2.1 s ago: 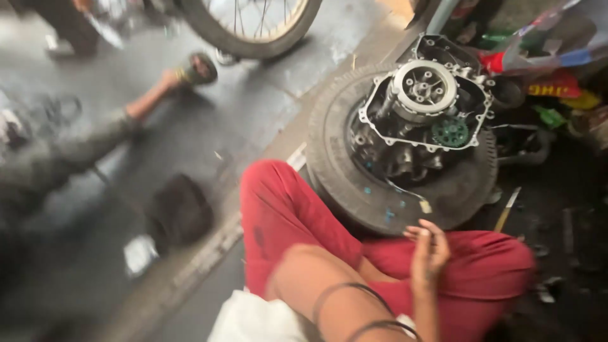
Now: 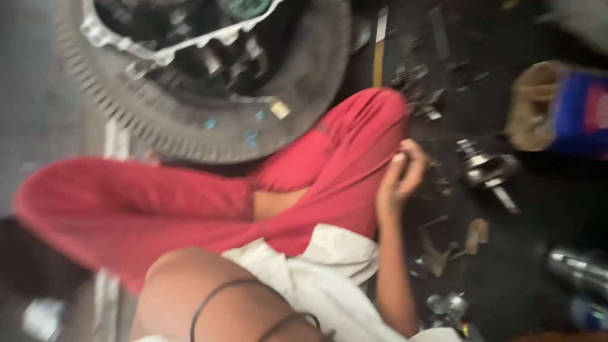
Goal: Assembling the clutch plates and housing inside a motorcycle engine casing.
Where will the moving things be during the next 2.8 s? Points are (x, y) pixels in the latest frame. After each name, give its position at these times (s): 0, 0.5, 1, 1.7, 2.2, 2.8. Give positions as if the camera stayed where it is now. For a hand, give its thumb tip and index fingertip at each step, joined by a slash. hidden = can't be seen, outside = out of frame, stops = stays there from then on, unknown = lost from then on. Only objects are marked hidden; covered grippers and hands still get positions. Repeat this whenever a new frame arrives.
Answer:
bunch of clutch coil springs: hidden (388, 159) (423, 169) (405, 190) (332, 167) hidden
right hand: (400, 155)/(405, 143) (377, 169)/(407, 139) (404, 165)/(439, 143) (402, 191)/(417, 177) (324, 166)/(338, 153) (333, 152)/(363, 132)

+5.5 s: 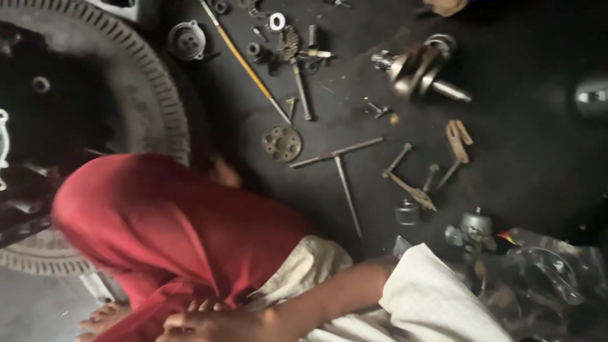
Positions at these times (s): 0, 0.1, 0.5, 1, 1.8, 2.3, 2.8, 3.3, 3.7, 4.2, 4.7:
bunch of clutch coil springs: hidden hidden hidden (244, 341) outside outside outside outside outside outside outside
single clutch coil spring: (423, 10) (423, 10) (459, 30) (466, 36) outside outside outside hidden hidden hidden hidden

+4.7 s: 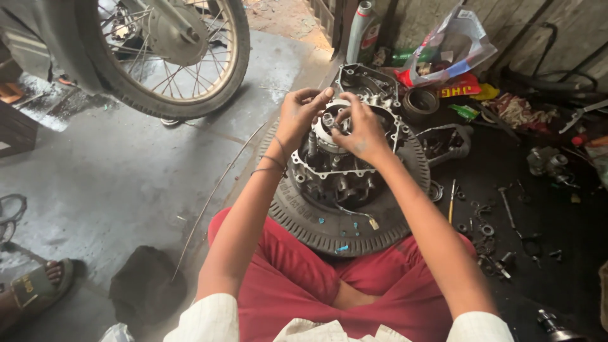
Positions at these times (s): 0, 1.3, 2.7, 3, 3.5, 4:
round metal clutch lifter plate with holes: hidden hidden (430, 289) (423, 276) (477, 338) (390, 322)
bunch of clutch coil springs: (321, 106) (340, 113) (388, 131) hidden hidden hidden
handful of small steel bolts: (512, 341) (512, 341) (512, 341) (512, 341) (512, 341) (524, 340)
left hand: (330, 92)/(330, 96) (326, 106)/(324, 102) (340, 230)/(341, 225) (372, 265)/(370, 257) (451, 330)/(447, 313) (398, 336)/(403, 310)
right hand: (334, 132)/(342, 95) (353, 146)/(338, 119) (427, 318)/(451, 305) (405, 272)/(444, 268) outside/(514, 321) outside/(533, 339)

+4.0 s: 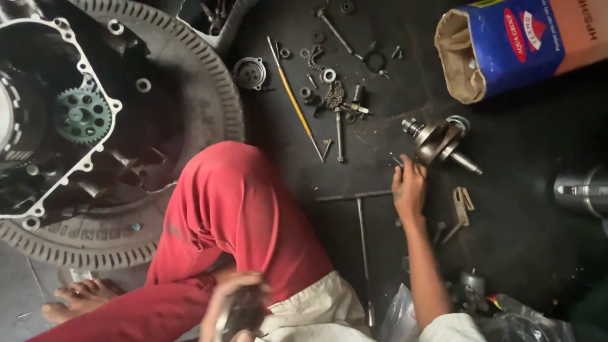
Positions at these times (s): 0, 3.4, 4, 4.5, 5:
round metal clutch lifter plate with holes: (239, 312) outside outside outside outside
handful of small steel bolts: (397, 161) hidden (138, 50) outside outside
left hand: (245, 330)/(255, 275) (16, 174)/outside outside outside outside
right hand: (397, 167)/(403, 153) (430, 51)/(424, 57) (150, 41)/(136, 20) outside outside

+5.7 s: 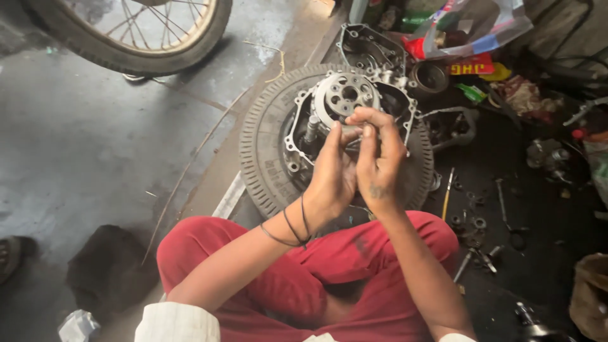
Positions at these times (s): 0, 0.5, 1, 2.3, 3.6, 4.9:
handful of small steel bolts: (355, 131) (409, 117) (383, 120) (349, 104) hidden hidden
left hand: (338, 125)/(365, 124) (324, 91)/(328, 96) (345, 126)/(332, 111) (328, 119)/(324, 105) (309, 101)/(305, 109) (300, 90)/(303, 97)
right hand: (369, 128)/(362, 114) (425, 115)/(428, 99) (390, 116)/(390, 112) (352, 110)/(352, 90) (333, 107)/(318, 91) (331, 119)/(295, 89)

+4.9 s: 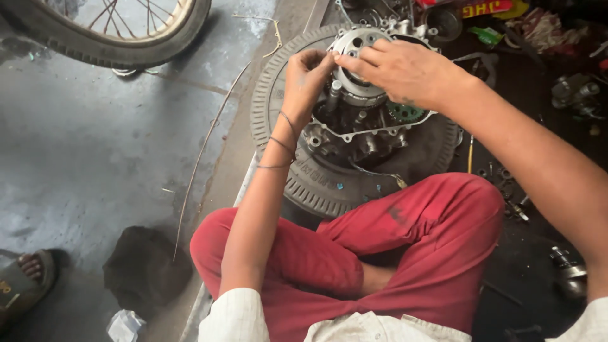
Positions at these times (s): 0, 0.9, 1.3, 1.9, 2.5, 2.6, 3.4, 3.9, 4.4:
left hand: (334, 57)/(335, 65) (303, 59)/(302, 52) (301, 51)/(301, 54) (305, 50)/(308, 60) (297, 55)/(301, 66) (296, 57)/(300, 67) (299, 59)/(299, 67) (299, 58)/(298, 65) (304, 63)/(302, 72)
right hand: (376, 81)/(338, 53) (360, 72)/(352, 40) (385, 84)/(339, 63) (386, 77)/(363, 55) (387, 79)/(339, 70) (387, 84)/(336, 60) (383, 78)/(362, 45) (381, 75)/(362, 42) (384, 75)/(366, 47)

